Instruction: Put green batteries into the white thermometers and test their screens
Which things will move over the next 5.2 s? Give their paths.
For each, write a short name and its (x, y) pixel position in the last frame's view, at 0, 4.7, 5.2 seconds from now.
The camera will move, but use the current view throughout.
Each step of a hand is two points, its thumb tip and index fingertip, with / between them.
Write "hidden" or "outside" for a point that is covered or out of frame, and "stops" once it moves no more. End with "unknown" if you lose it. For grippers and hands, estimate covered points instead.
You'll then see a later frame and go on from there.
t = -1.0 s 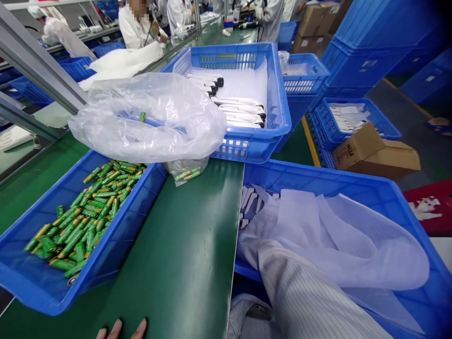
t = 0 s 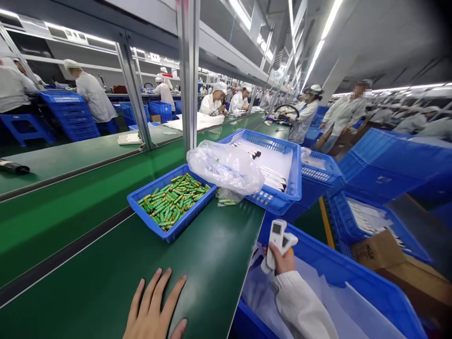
white infrared thermometer: (275, 243) (230, 217) (230, 217)
white infrared thermometer: (284, 248) (221, 221) (221, 221)

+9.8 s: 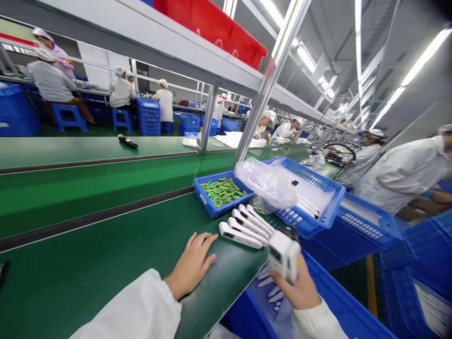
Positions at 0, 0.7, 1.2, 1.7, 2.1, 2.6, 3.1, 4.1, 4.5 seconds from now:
white infrared thermometer: (240, 236) (240, 236) (204, 266) (121, 212) (37, 212) outside outside hidden hidden
bunch of white thermometers: (285, 254) (237, 227) hidden hidden hidden hidden hidden hidden hidden
green battery: hidden hidden hidden hidden (181, 186) (94, 222) (62, 221) outside (19, 237)
green battery: hidden hidden hidden hidden hidden (101, 218) (91, 211) (23, 227) (20, 225)
left hand: (213, 255)/(217, 238) (177, 280)/(188, 255) (191, 285)/(191, 267) (98, 177)/(124, 171) (20, 163)/(57, 144) outside/(25, 141) outside/(3, 146) outside outside
right hand: (269, 268)/(277, 247) (214, 217)/(214, 212) (205, 194)/(206, 191) (206, 190)/(209, 190) (176, 172)/(175, 170) (49, 244)/(70, 239) (45, 216)/(77, 218) (17, 237)/outside outside/(29, 245)

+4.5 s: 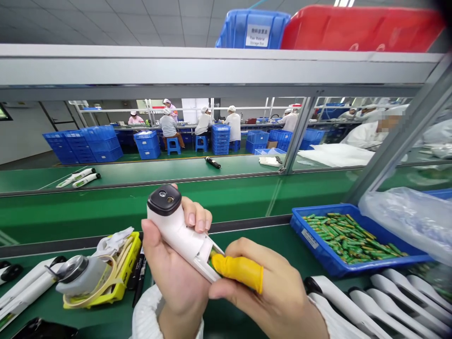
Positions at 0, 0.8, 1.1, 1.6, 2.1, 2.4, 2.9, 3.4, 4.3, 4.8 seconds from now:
white infrared thermometer: (185, 237) (234, 236) (256, 254) (237, 271) (271, 278) stops
white infrared thermometer: (357, 332) (357, 332) (357, 332) (357, 332) (342, 333) (334, 333) (299, 243) (230, 245) (201, 241) (199, 239)
green battery: (211, 267) (218, 263) (220, 270) hidden hidden hidden hidden hidden hidden hidden
green battery: (214, 257) (225, 262) (224, 270) hidden hidden hidden hidden hidden hidden hidden
green battery: hidden hidden hidden hidden hidden (329, 202) (355, 200) (265, 263) (222, 267) (221, 272)
green battery: hidden hidden hidden hidden hidden hidden hidden (271, 243) (262, 243) (222, 266)
left hand: (137, 215)/(177, 190) (214, 192)/(218, 186) (242, 214)/(241, 213) (224, 236)/(220, 242) (312, 328)/(343, 313) outside/(323, 325) (267, 232)/(261, 198) (200, 202)/(216, 192) (166, 200)/(185, 187) (165, 197)/(185, 188)
right hand: (211, 294)/(217, 277) (277, 234)/(265, 229) (326, 225)/(316, 224) (313, 236)/(316, 235) (314, 225)/(317, 225) (334, 199)/(327, 195) (377, 199)/(378, 198) (266, 245)/(267, 242) (261, 250)/(256, 219) (230, 276)/(230, 267)

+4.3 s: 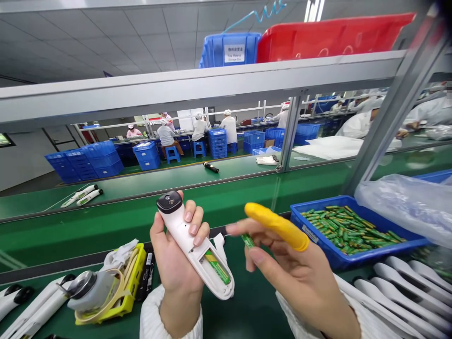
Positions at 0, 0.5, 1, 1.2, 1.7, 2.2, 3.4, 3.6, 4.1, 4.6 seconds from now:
white infrared thermometer: (196, 245) (194, 244) (200, 241) (211, 226) (242, 259) (243, 263) (258, 266) stops
white infrared thermometer: (366, 294) (366, 294) (366, 294) (366, 294) (366, 294) hidden (269, 241) (255, 241) (257, 243) (247, 244)
green battery: (218, 267) (216, 271) (213, 275) (219, 251) (232, 271) hidden hidden hidden hidden hidden
green battery: (248, 241) (216, 265) (220, 272) (224, 249) (237, 274) hidden hidden hidden hidden hidden
pair of green batteries: hidden hidden hidden hidden hidden hidden hidden hidden (317, 206) (295, 200)
left hand: (164, 210)/(179, 197) (162, 208)/(179, 197) (179, 202)/(202, 196) (199, 200)/(218, 202) (252, 231)/(252, 226) (245, 237)/(241, 234) (221, 192)/(237, 194) (215, 192)/(232, 196) (218, 196)/(231, 197) (217, 196)/(228, 202)
right hand: (250, 247)/(241, 219) (224, 274)/(222, 265) (205, 293)/(218, 273) (220, 264)/(230, 262) (318, 225)/(321, 224) (310, 226)/(312, 226) (301, 219)/(304, 219) (301, 219)/(304, 219) (312, 203)/(309, 204) (300, 199)/(304, 199)

